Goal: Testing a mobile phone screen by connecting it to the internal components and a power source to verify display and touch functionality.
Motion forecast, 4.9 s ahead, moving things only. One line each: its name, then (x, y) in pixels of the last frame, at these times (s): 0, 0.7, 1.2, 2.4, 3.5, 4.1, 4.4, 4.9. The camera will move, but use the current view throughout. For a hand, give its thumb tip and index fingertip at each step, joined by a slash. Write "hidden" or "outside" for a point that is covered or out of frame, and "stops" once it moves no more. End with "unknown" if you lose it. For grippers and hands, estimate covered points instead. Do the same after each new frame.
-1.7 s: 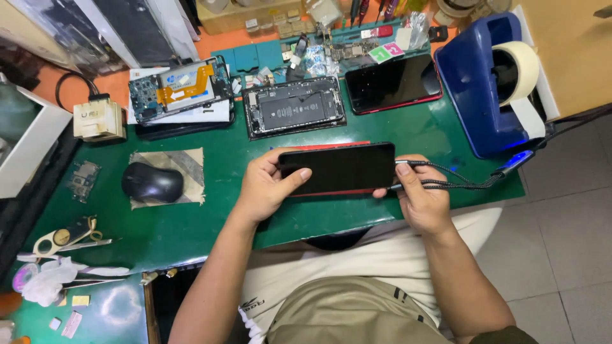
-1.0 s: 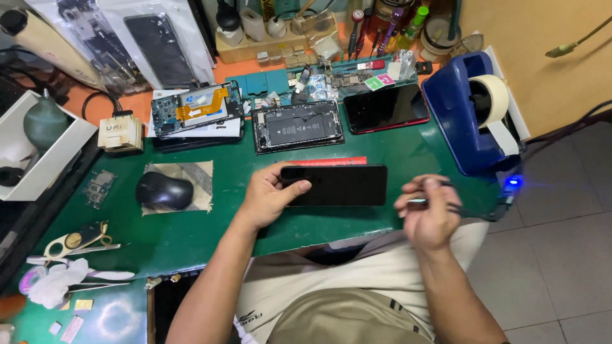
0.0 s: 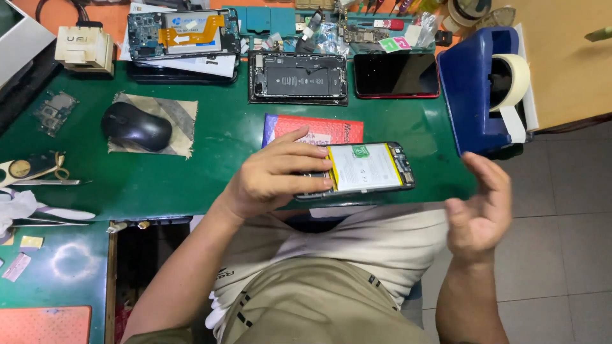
black smartphone with exposed battery: (354, 170) (289, 173) (56, 208) outside (29, 186) (30, 187) (22, 192) (24, 193)
USB cable with gold plug: (143, 226) (143, 226) hidden hidden (118, 212) (120, 209) (123, 208) (128, 208)
left hand: (303, 179)/(328, 185) (244, 208)/(254, 148) (60, 216)/(87, 181) (8, 210)/(2, 171) (28, 192)/(39, 158) (23, 193)/(37, 159) (18, 197)/(32, 162) (20, 197)/(32, 164)
right hand: (453, 200)/(475, 161) (317, 217)/(341, 149) (220, 253)/(209, 226) (129, 236)/(120, 231) (103, 226)/(103, 222) (104, 227)/(105, 219) (103, 226)/(113, 218) (109, 225)/(117, 218)

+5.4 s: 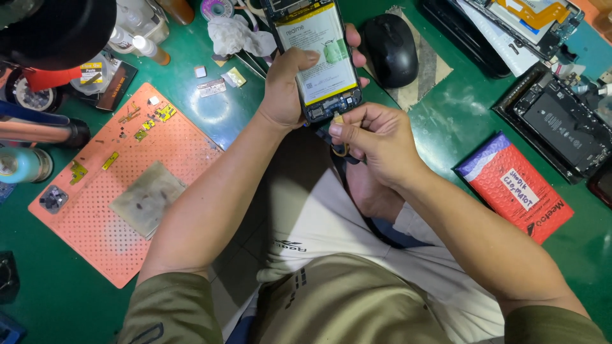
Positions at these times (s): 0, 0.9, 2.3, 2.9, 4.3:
black smartphone with exposed battery: (315, 48) (334, 55) (336, 59) (336, 62) (336, 64)
USB cable with gold plug: (338, 121) (337, 142) (341, 141) stops
black computer mouse: (390, 51) (391, 43) (403, 53) stops
left hand: (317, 59)/(351, 34) (339, 83)/(367, 51) (347, 80)/(367, 44) stops
right hand: (333, 127)/(340, 128) (371, 65)/(392, 0) (390, 75)/(395, 34) (390, 76)/(392, 35) (388, 74)/(388, 36)

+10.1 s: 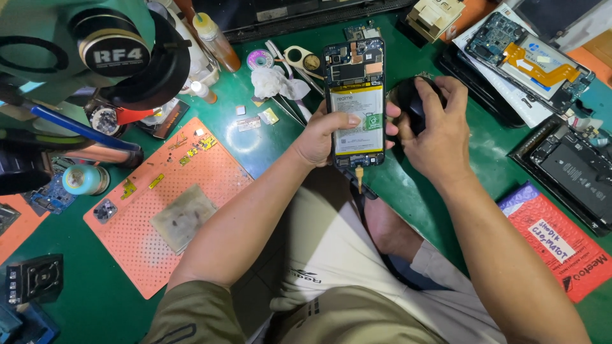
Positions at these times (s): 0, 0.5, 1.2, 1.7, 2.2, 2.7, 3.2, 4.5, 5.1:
black smartphone with exposed battery: (357, 104) (356, 103) (358, 103) (358, 103) (357, 103) (356, 103) (355, 103) (355, 105) (404, 142)
USB cable with gold plug: (360, 175) (359, 173) (363, 173) (363, 172) (362, 172) (360, 172) (361, 172) (360, 176) (387, 210)
black computer mouse: (417, 102) (417, 102) (424, 96) (424, 96) (421, 96) (418, 97) (419, 96) (444, 108) (528, 109)
left hand: (365, 122)/(382, 95) (365, 121)/(382, 94) (360, 120)/(389, 99) (360, 119)/(389, 99) (359, 119)/(388, 98) (358, 120)/(387, 99) (358, 119)/(387, 98) (366, 125)/(388, 96) (419, 163)/(435, 150)
right hand: (405, 113)/(419, 81) (404, 114)/(417, 81) (407, 119)/(413, 84) (406, 119)/(409, 85) (407, 119)/(408, 85) (404, 119)/(406, 86) (407, 119)/(408, 85) (428, 112)/(437, 85) (429, 126)/(427, 128)

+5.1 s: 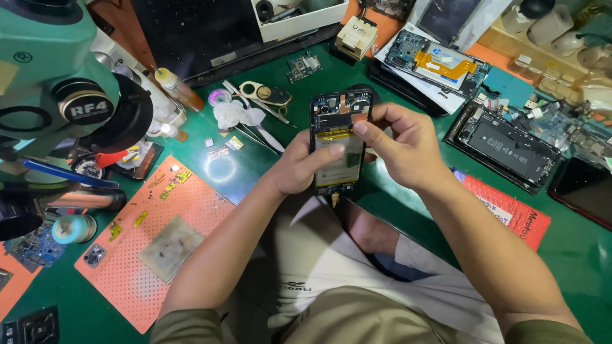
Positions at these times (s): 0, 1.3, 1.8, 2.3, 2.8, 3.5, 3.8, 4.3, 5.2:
black smartphone with exposed battery: (338, 141) (344, 139) (344, 125) (346, 130) (342, 138) (350, 143) (342, 139) (310, 120) (309, 121)
USB cable with gold plug: (335, 199) hidden hidden hidden hidden hidden hidden (340, 186) (338, 187)
left hand: (350, 155)/(362, 143) (311, 113)/(366, 106) (339, 135)/(360, 96) (346, 141)/(350, 98) (337, 135)/(343, 114) (347, 134)/(334, 126) (341, 125)/(338, 117) (301, 84)/(296, 91) (294, 89)/(292, 86)
right hand: (356, 126)/(357, 128) (365, 119)/(384, 89) (330, 167)/(352, 106) (335, 166)/(349, 119) (350, 166)/(348, 140) (368, 138)/(383, 134) (360, 152)/(370, 115) (329, 180)/(329, 173) (327, 182)/(329, 177)

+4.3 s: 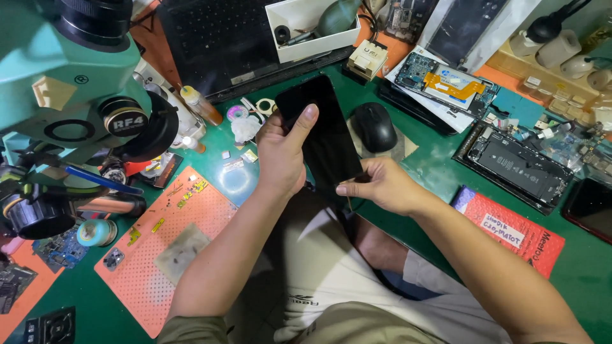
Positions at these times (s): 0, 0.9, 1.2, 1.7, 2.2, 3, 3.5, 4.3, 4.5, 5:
black smartphone with exposed battery: (321, 136) (320, 136) (318, 137) (282, 114) (314, 141) (521, 257) (579, 262) (548, 283) (535, 281) (532, 245)
USB cable with gold plug: (348, 199) (347, 200) (346, 200) (317, 217) hidden hidden hidden hidden hidden hidden
left hand: (313, 103)/(309, 109) (307, 106)/(305, 104) (306, 102)/(301, 99) (264, 86)/(256, 85) (292, 114)/(287, 111) (485, 208)/(551, 225) (566, 220)/(600, 234) (528, 221)/(593, 265) (515, 217)/(580, 259) (529, 217)/(525, 190)
right hand: (338, 193)/(338, 186) (336, 195)/(338, 190) (334, 195)/(336, 190) (317, 223)/(312, 211) (334, 225)/(340, 199) (536, 334)/(555, 315) (581, 321)/(602, 320) (597, 281)/(602, 289) (590, 279)/(590, 285) (503, 299)/(574, 253)

